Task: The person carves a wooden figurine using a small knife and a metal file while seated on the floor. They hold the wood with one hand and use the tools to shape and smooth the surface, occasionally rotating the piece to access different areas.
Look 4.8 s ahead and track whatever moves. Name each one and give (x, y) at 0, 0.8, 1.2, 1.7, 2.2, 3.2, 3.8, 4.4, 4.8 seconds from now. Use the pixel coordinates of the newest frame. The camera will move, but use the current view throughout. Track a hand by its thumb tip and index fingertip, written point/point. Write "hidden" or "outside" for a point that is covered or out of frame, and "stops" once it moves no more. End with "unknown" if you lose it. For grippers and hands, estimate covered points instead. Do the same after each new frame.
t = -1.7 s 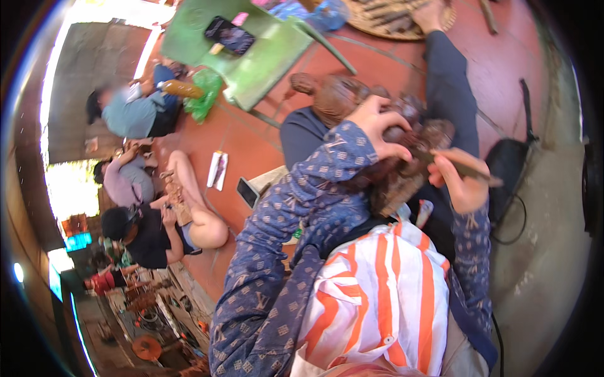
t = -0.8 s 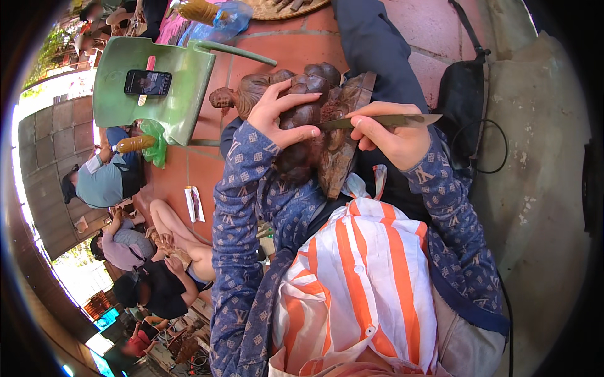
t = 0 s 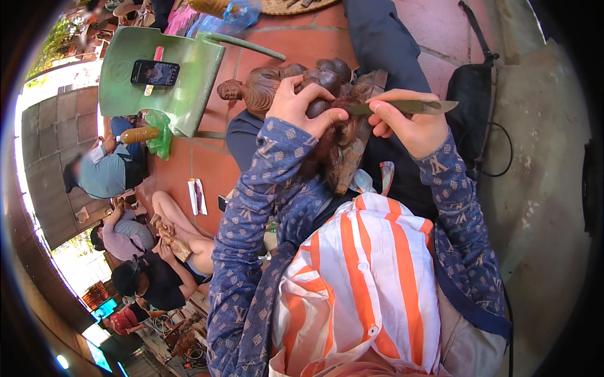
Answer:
flat metal carving knife: (398, 107) (397, 110) (397, 107) (409, 100) (421, 95) (396, 105) (393, 109) (390, 108) (432, 91)
left hand: (340, 116)/(326, 95) (345, 126)/(328, 98) (343, 122)/(327, 96) (343, 115)/(326, 93) (319, 121)/(316, 80) (333, 118)/(322, 93) (333, 121)/(320, 95) (334, 121)/(323, 94) (283, 94)/(297, 82)

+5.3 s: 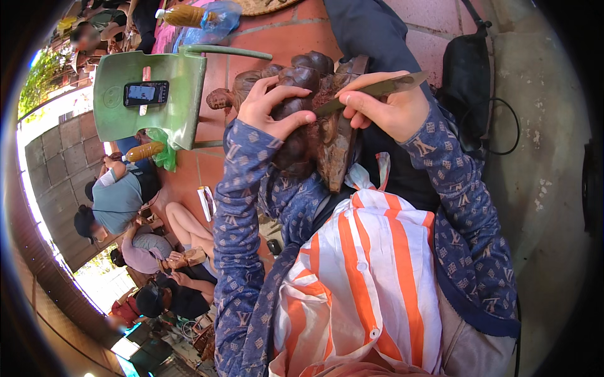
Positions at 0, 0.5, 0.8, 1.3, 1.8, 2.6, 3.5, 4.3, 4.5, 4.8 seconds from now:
flat metal carving knife: (371, 92) (372, 89) (368, 94) (414, 62) (370, 90) (370, 91) (368, 82) (362, 69) stops
left hand: (309, 118)/(301, 88) (314, 113)/(301, 90) (308, 119)/(298, 92) (268, 98)/(284, 89) (307, 119)/(300, 86) (312, 122)/(300, 92) (313, 114)/(300, 86) (312, 108)/(273, 73) (316, 104)/(275, 75) (315, 100)/(281, 77)
right hand: (348, 95)/(340, 96) (346, 93)/(338, 93) (339, 105)/(332, 105) (405, 51)/(390, 55) (343, 99)/(335, 99) (336, 102)/(334, 106) (341, 91)/(338, 92) (335, 78)/(337, 87) (338, 82)/(339, 84) (339, 76)/(340, 79)

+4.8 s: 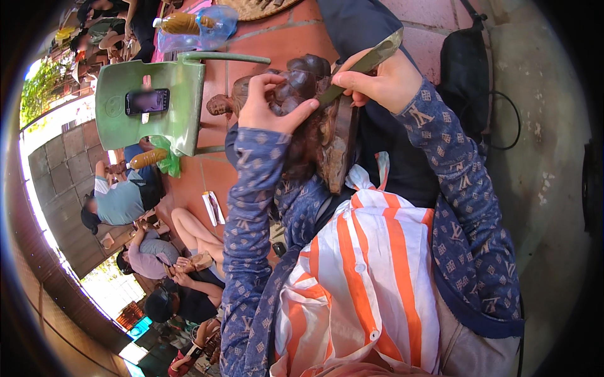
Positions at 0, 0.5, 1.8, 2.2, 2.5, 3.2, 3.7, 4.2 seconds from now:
flat metal carving knife: (361, 68) (406, 98) (351, 162) (357, 171) (348, 164) (354, 160) (341, 149) (352, 152)
left hand: (312, 102)/(278, 81) (291, 118)/(278, 86) (303, 134)/(307, 98) (307, 130)/(307, 99) (307, 132)/(308, 101) (308, 133)/(304, 98) (311, 118)/(305, 87) (316, 128)/(309, 97)
right hand: (334, 78)/(336, 80) (376, 94)/(373, 90) (334, 158)/(332, 147) (350, 154)/(336, 140) (350, 161)/(335, 150) (334, 150)/(330, 137) (337, 143)/(326, 128) (333, 147)/(324, 134)

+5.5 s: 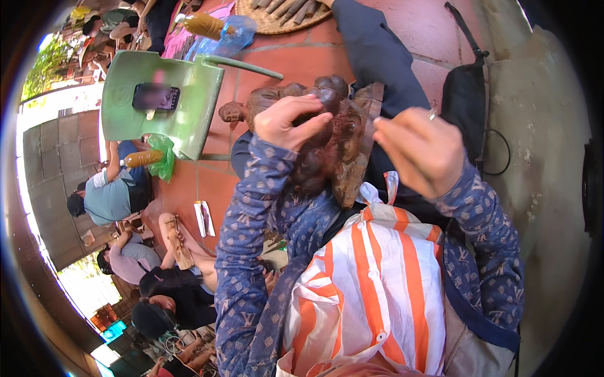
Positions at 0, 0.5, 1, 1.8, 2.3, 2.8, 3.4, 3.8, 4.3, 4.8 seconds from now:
flat metal carving knife: (404, 156) (382, 175) (371, 179) (368, 159) (375, 148) (374, 150) (455, 112) (396, 145) (377, 163) (375, 151)
left hand: (323, 115)/(319, 102) (319, 151)/(326, 110) (325, 143)/(330, 113) (334, 146)/(332, 116) (337, 137)/(331, 112) (337, 140)/(334, 113) (249, 98)/(260, 91) (309, 142)/(309, 103) (329, 135)/(332, 115) (330, 133)/(332, 107)
right hand: (386, 136)/(384, 122) (362, 166)/(363, 156) (355, 166)/(354, 156) (357, 160)/(357, 152) (361, 143)/(361, 134) (362, 149)/(362, 140) (442, 107)/(437, 102) (369, 146)/(370, 140) (358, 154)/(359, 146) (356, 148)/(356, 139)

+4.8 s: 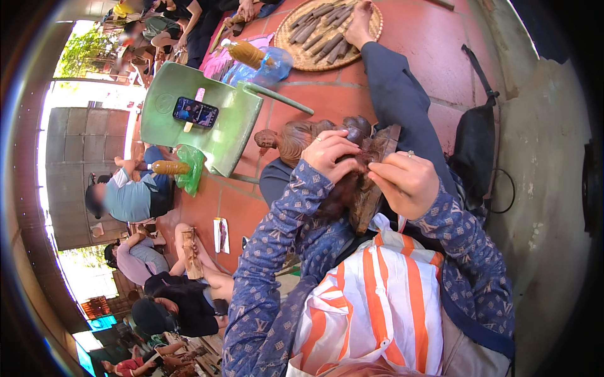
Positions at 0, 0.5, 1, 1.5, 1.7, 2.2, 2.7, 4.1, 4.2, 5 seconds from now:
dark wooden Buddha figurine: (338, 165) (340, 161) (347, 158) (342, 152) (339, 156) (342, 155) (341, 159) stops
flat metal carving knife: (389, 183) (390, 177) (402, 166) (420, 152) (400, 160) (399, 161) (403, 165) (451, 143) (448, 144) (405, 149)
left hand: (352, 168)/(356, 145) (359, 163)/(358, 145) (380, 158)/(372, 145) (384, 162)/(377, 139) (375, 171)/(370, 143) (377, 164)/(371, 145) (365, 169)/(362, 147) (352, 165)/(336, 120) (352, 164)/(335, 121) (363, 169)/(349, 147)
right hand: (373, 180)/(374, 172) (379, 171)/(379, 165) (388, 158)/(383, 151) (397, 154)/(392, 150) (385, 160)/(379, 154) (386, 160)/(380, 154) (384, 168)/(379, 159) (446, 139)/(439, 135) (443, 139)/(437, 136) (380, 156)/(380, 152)

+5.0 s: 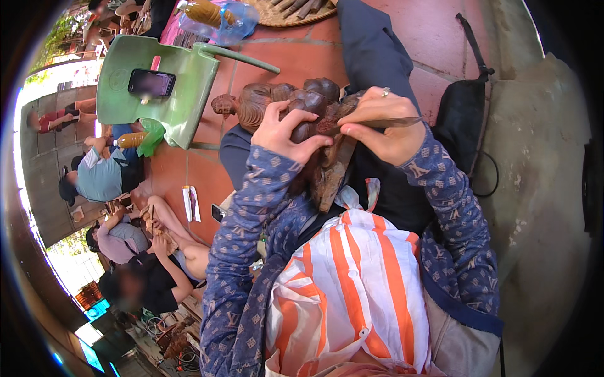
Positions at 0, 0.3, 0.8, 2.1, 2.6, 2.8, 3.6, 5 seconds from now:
dark wooden Buddha figurine: (302, 130) (302, 128) (307, 131) (326, 127) (302, 129) stops
flat metal carving knife: (377, 123) (374, 121) (415, 70) (394, 73) (296, 187) (216, 221) (330, 147) (313, 94)
left hand: (327, 141)/(311, 115) (327, 144)/(305, 109) (252, 95)/(235, 88) (245, 116)/(230, 109) (288, 207)/(288, 201) (237, 228)/(235, 224) (353, 212)/(352, 202) (289, 124)/(278, 102)
right hand: (346, 130)/(346, 125) (345, 130)/(344, 124) (415, 58)/(397, 53) (425, 65)/(385, 60) (309, 206)/(301, 162) (356, 112)/(344, 94) (326, 117)/(297, 107) (316, 132)/(310, 127)

